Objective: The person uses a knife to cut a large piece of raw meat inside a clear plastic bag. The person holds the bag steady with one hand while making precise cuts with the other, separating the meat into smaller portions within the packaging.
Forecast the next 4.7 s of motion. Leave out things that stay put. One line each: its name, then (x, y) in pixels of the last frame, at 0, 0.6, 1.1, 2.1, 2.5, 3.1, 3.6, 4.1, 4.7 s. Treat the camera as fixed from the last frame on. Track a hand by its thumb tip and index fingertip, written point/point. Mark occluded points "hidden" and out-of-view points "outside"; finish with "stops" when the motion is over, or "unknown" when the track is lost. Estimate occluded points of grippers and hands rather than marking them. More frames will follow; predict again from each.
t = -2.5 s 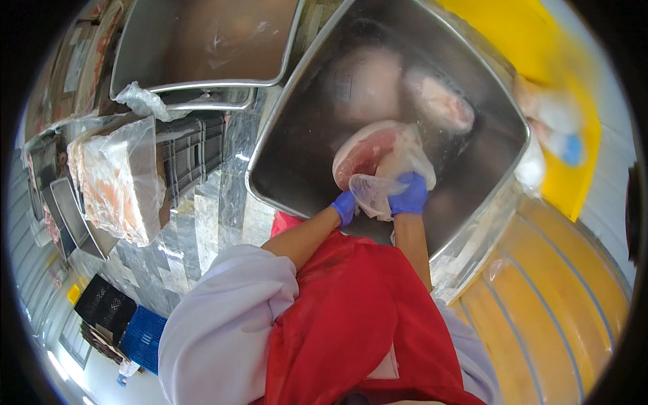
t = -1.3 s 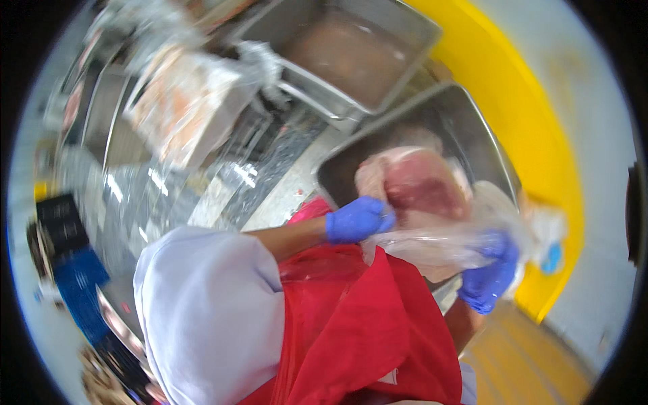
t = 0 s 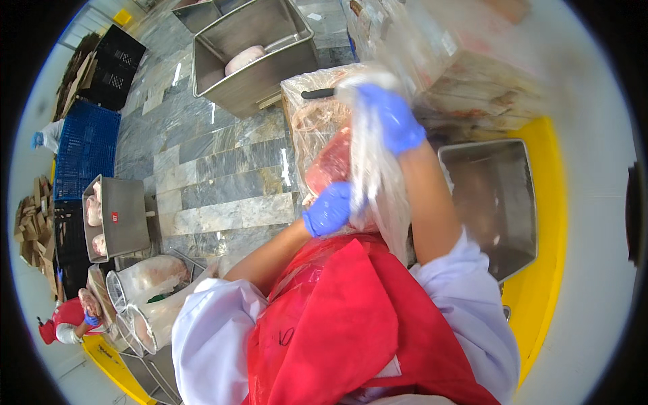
large raw pork leg: (349, 162) (351, 145) (347, 155) (354, 147) (362, 151) (356, 151) (367, 147) (353, 147) (356, 154)
clear plastic bag: (375, 157) (347, 145) (361, 140) (382, 124) (403, 93) (381, 110) (378, 115) (362, 120) (367, 126)
left hand: (361, 205)/(368, 205) (334, 195)/(315, 171) (347, 192)/(340, 193) (390, 161)/(386, 124) (388, 122)/(384, 122) (374, 108)/(367, 103) (348, 136)/(334, 118) (315, 101)/(324, 103) (323, 87)/(320, 76)
right hand: (361, 93)/(348, 91) (358, 203)/(379, 158) (396, 172)/(399, 166) (422, 126)/(413, 124) (423, 55)/(415, 60) (393, 114)/(398, 119) (406, 98)/(407, 113) (369, 123)/(396, 100) (379, 119)/(388, 104)

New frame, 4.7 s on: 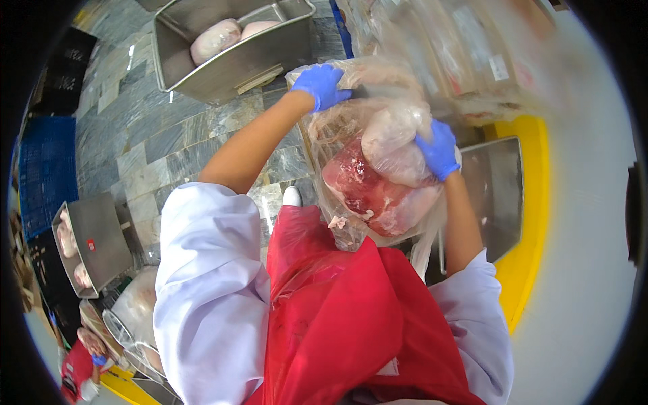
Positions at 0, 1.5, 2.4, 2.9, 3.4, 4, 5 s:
black-handled butcher knife: hidden (341, 204) (380, 179) (335, 194) (311, 194) (311, 189) (363, 210)
clear plastic bag: (397, 140) (392, 142) (390, 146) (396, 154) (400, 152) (405, 150) (400, 138)
left hand: (348, 90)/(342, 72) (269, 215)/(293, 187) (311, 200)/(339, 178) (287, 221)/(301, 199) (278, 224)/(282, 206) (278, 214)/(282, 199) (299, 213)/(324, 190)
right hand: (412, 135)/(421, 116) (414, 109)/(420, 116) (399, 108)/(407, 107) (412, 99)/(420, 109) unknown

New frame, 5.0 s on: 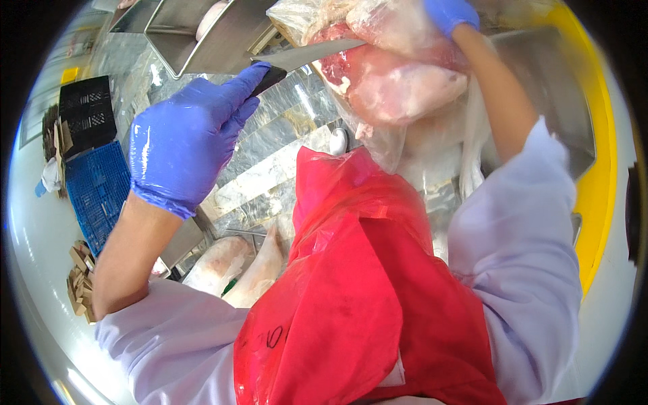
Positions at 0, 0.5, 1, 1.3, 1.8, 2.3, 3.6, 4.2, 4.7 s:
large raw pork leg: (395, 61) (393, 62) (396, 62) (396, 58) (387, 55) (387, 55) (404, 42) (397, 45) (383, 48)
black-handled butcher knife: (292, 61) (302, 57) (311, 68) (285, 53) (305, 64) (344, 25) (327, 70) (247, 32) (280, 11)
clear plastic bag: (410, 28) (415, 32) (434, 39) (448, 44) (439, 41) (416, 26) (427, 12) (426, 21) (421, 27)
left hand: (244, 103)/(261, 68) (259, 103)/(272, 70) (284, 114)/(284, 91) (248, 100)/(259, 70) (257, 107)/(272, 76) (285, 60)/(319, 25) (298, 111)/(302, 88) (219, 89)/(215, 58) (265, 48)/(261, 31)
right hand: outside/(437, 3) (437, 4)/(447, 20) outside/(449, 2) outside/(453, 2) outside/(447, 10) outside outside outside outside/(409, 12)

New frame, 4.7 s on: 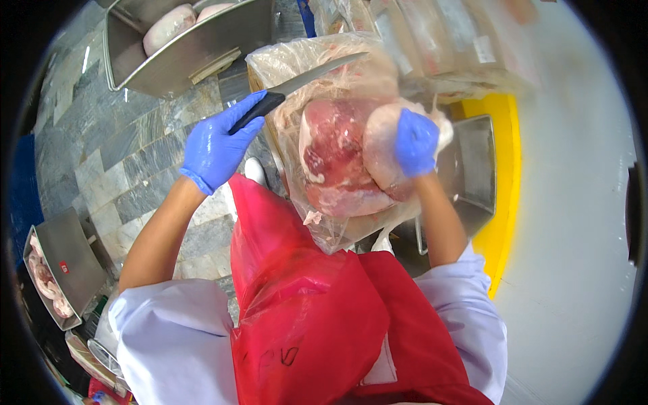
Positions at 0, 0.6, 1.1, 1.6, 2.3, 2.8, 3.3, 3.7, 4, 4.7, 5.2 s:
large raw pork leg: (364, 154) (364, 175) (357, 179) (329, 193) (369, 203) (363, 182) (377, 195) (388, 235) (385, 249) stops
black-handled butcher knife: (294, 85) (285, 126) (283, 118) (282, 158) (280, 175) (275, 159) (273, 167) (258, 164) (245, 173) (261, 202) (254, 199)
clear plastic bag: (405, 147) (403, 161) (400, 154) (390, 159) (407, 172) (390, 172) (386, 161) (405, 194) (403, 199) (408, 207) (401, 219)
left hand: (263, 123)/(261, 96) (245, 156)/(239, 134) (251, 146)/(244, 129) (246, 185)/(242, 165) (234, 196)/(237, 167) (233, 172)/(238, 145) (231, 186)/(229, 161) (218, 204)/(206, 180) (202, 221)/(191, 196) (220, 244)/(212, 224) (213, 247)/(206, 227)
right hand: (399, 114)/(400, 128) (392, 186)/(393, 191) (338, 172)/(355, 152) (379, 176)/(386, 177) (435, 176)/(445, 164) (420, 163)/(424, 153) (419, 163)/(430, 153) (375, 238)/(421, 206) (388, 228)/(393, 219) (432, 220)/(430, 208) (396, 231)/(385, 228)

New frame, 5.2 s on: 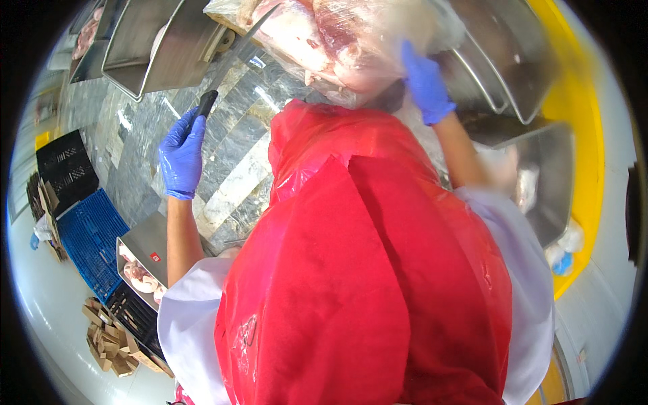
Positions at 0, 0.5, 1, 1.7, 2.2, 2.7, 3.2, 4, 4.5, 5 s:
large raw pork leg: (339, 36) (339, 36) (339, 36) (339, 36) (339, 36) outside outside (349, 17) (351, 31) (344, 27)
black-handled butcher knife: (225, 69) (232, 79) (239, 47) (250, 45) (251, 54) (252, 53) (271, 32) (327, 7) (307, 50) (268, 30)
clear plastic bag: (407, 32) (416, 14) (423, 1) (434, 19) (415, 2) outside outside (385, 11) (403, 19) (409, 28)
left hand: (200, 120)/(195, 110) (206, 129)/(200, 117) (205, 96)/(200, 84) (215, 89)/(211, 78) (218, 99)/(214, 89) (211, 107)/(201, 90) (231, 73)/(226, 49) (284, 43)/(291, 8) (278, 92)/(276, 59) (223, 67)/(228, 33)
right hand: (405, 44)/(403, 55) outside unknown

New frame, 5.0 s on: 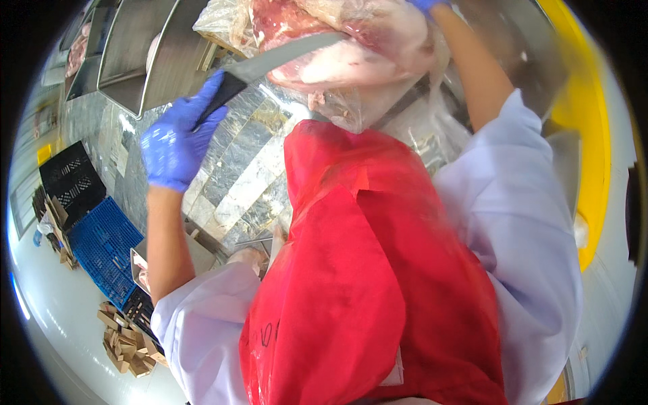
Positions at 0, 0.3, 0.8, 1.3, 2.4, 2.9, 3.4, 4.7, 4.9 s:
large raw pork leg: (346, 38) (345, 46) (349, 40) (347, 37) (356, 32) (336, 32) (314, 20) (341, 17) (345, 17)
black-handled butcher knife: (263, 66) (261, 118) (279, 103) (315, 87) (290, 82) (270, 115) (272, 116) (231, 49) (239, 34)
clear plastic bag: (415, 32) (422, 48) (417, 37) (404, 27) (414, 28) (389, 8) outside outside outside
left hand: (220, 111)/(219, 74) (223, 172)/(223, 134) (248, 152)/(255, 111) (285, 132)/(286, 96) (256, 126)/(253, 97) (250, 165)/(238, 142) (254, 168)/(239, 143) (206, 91)/(198, 66) (209, 74)/(202, 51)
right hand: outside outside outside outside outside (393, 51)/(383, 39) outside outside outside

